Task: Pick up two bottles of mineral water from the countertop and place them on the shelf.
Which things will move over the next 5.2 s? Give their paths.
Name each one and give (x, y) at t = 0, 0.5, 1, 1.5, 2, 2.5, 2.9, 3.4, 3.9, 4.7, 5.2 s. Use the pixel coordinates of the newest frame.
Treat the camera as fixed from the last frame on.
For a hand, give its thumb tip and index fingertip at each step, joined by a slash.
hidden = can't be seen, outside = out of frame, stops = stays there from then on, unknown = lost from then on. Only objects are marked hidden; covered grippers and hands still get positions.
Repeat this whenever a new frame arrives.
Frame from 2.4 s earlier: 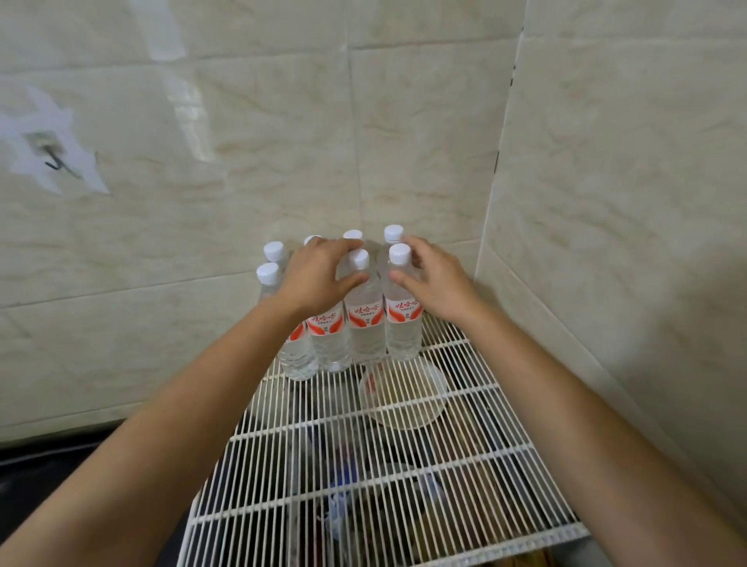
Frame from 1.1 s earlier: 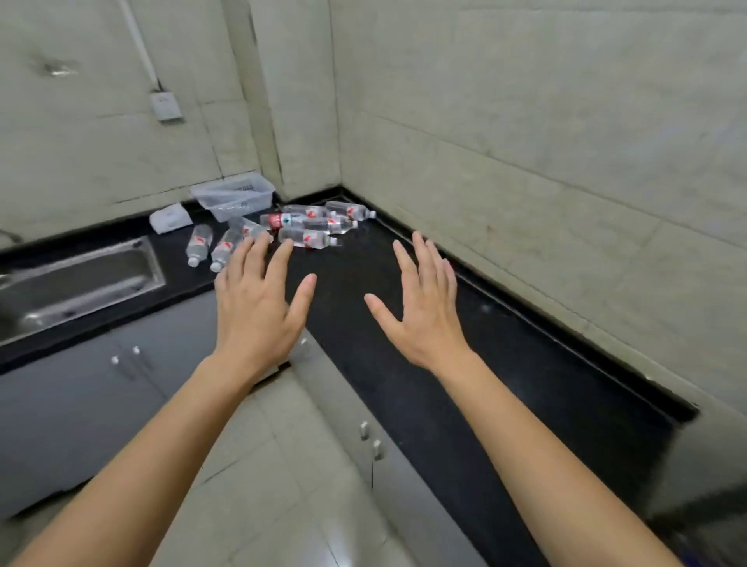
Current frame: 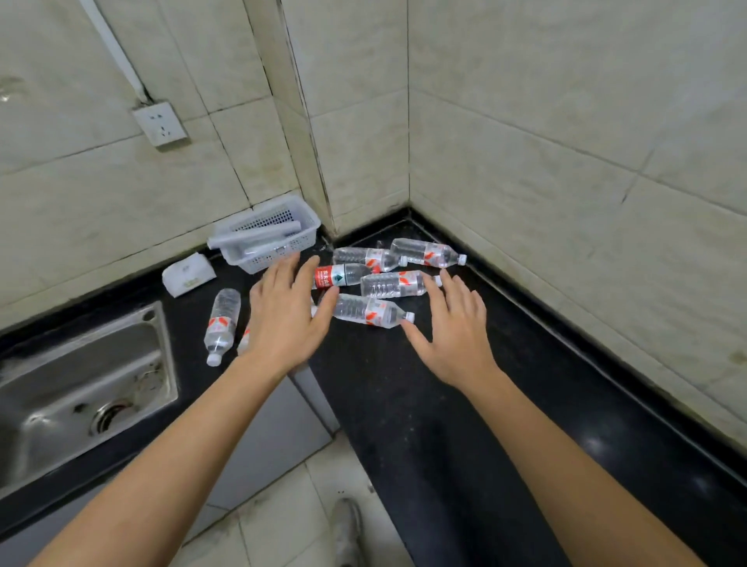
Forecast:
clear water bottle with white cap: (368, 311) (368, 311) (372, 309) (378, 309) (423, 375) (415, 372) (428, 393) outside hidden hidden hidden
clear water bottle with white cap: (397, 284) (397, 284) (400, 281) (451, 358) (456, 438) (450, 434) (462, 481) outside hidden hidden hidden
left hand: (332, 287)/(312, 261) (372, 299)/(369, 285) (377, 318)/(371, 301) (381, 320)/(371, 304) (434, 377)/(410, 369) (413, 376)/(405, 367) (436, 410)/(434, 401) outside unknown
right hand: (406, 316)/(429, 278) (414, 294)/(425, 276) (419, 301)/(417, 267) (450, 385)/(476, 366) (473, 432)/(481, 407) (444, 417)/(472, 432) (456, 462)/(481, 489) outside unknown

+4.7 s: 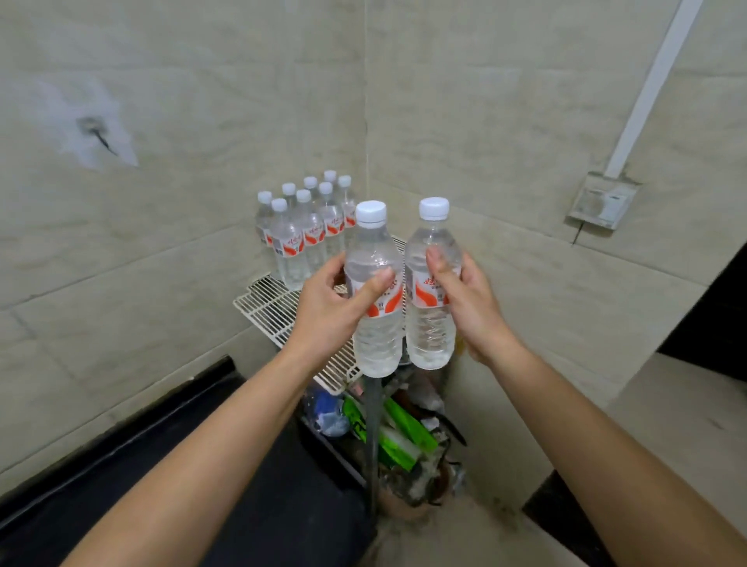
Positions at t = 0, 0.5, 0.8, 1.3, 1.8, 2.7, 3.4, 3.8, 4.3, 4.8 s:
clear water bottle with white cap: (376, 292) (329, 253) (322, 246) (305, 257) (300, 263) (305, 256) stops
clear water bottle with white cap: (432, 286) (397, 234) (368, 227) (327, 245) stops
left hand: (392, 274)/(378, 256) (332, 240)/(319, 238) (325, 231)/(304, 233) (322, 261)/(303, 264) (320, 288)/(308, 283) (204, 440)/(131, 465) unknown
right hand: (429, 249)/(421, 246) (391, 208)/(381, 211) (361, 206)/(352, 207) (333, 252)/(327, 246) (331, 273)/(328, 257) (240, 373)/(216, 334) unknown

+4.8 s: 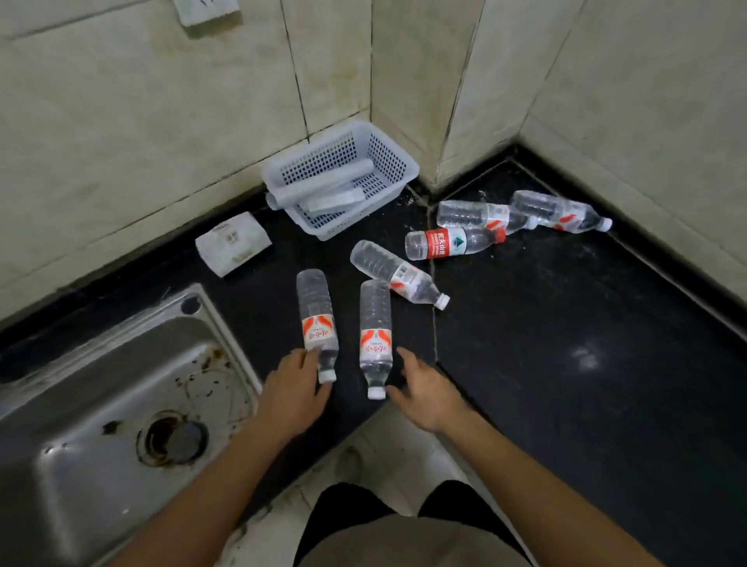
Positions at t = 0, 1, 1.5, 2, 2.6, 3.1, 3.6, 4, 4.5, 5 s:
clear water bottle with white cap: (316, 324) (348, 306) (361, 307) (565, 364) hidden hidden hidden hidden hidden hidden
clear water bottle with white cap: (375, 337) (420, 300) (417, 300) (656, 432) hidden hidden hidden hidden hidden hidden
left hand: (329, 383)/(318, 350) (350, 276)/(333, 263) (368, 268)/(365, 267) (684, 289)/(619, 319) unknown
right hand: (389, 389)/(401, 349) (431, 283)/(433, 265) (425, 283)/(429, 274) outside/(709, 377) unknown

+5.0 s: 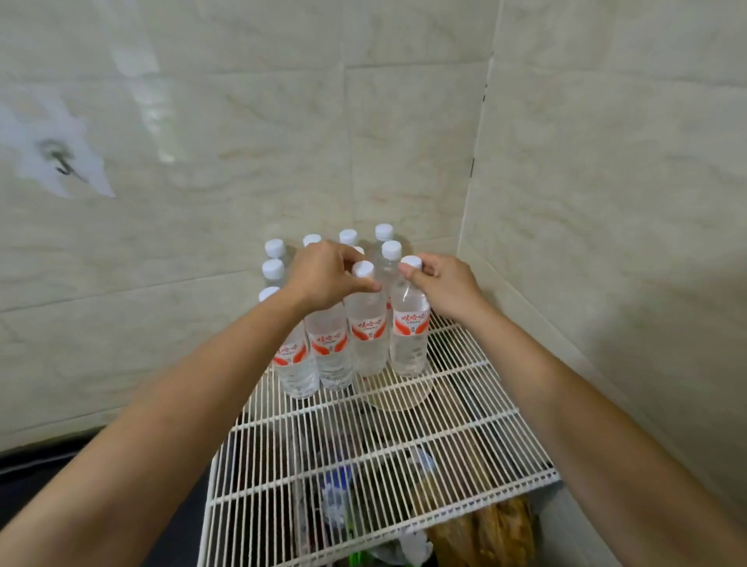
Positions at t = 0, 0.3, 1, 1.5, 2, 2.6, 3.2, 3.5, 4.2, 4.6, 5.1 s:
left hand: (380, 285)/(358, 278) (380, 291)/(366, 276) (343, 279)/(316, 253) outside unknown
right hand: (399, 262)/(402, 272) (396, 274)/(397, 268) (416, 282)/(428, 254) (119, 494)/(118, 426) unknown

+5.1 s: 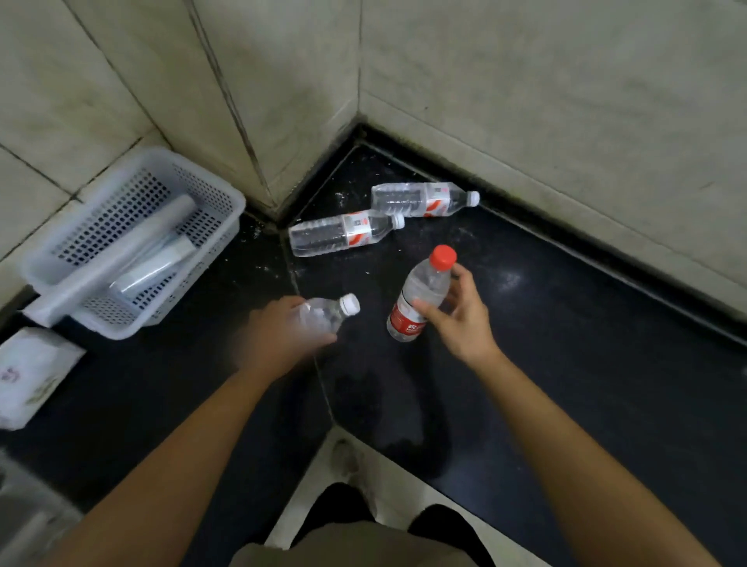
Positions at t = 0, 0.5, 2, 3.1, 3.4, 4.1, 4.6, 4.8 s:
clear water bottle with white cap: (306, 321) (411, 351) hidden hidden hidden outside outside outside
water bottle with red cap and red label: (419, 297) (471, 334) hidden hidden hidden outside outside outside
left hand: (334, 335)/(308, 306) (414, 314)/(404, 316) unknown
right hand: (415, 304)/(439, 268) (469, 336)/(484, 306) unknown

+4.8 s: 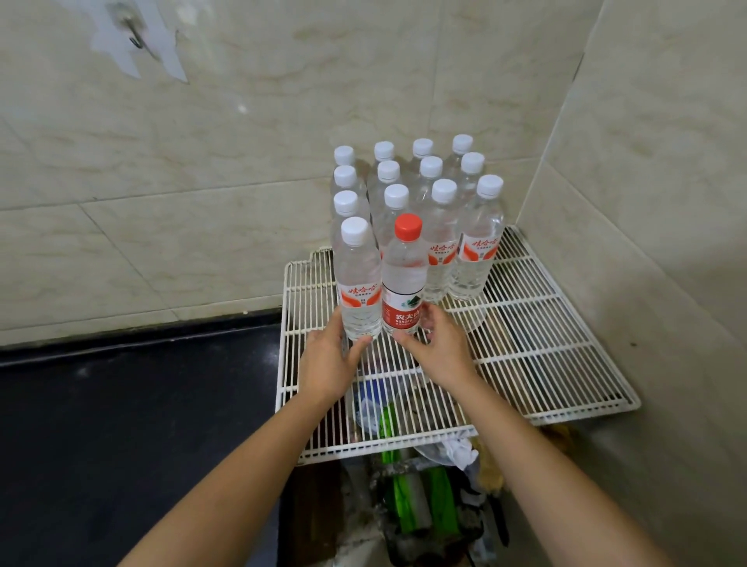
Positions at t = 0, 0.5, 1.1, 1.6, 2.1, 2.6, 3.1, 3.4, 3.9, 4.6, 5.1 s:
left hand: (374, 336)/(353, 308) (144, 332)/(90, 290) outside outside outside outside outside outside outside outside outside
right hand: (391, 331)/(419, 302) (228, 307)/(263, 237) outside outside outside outside outside outside outside outside outside

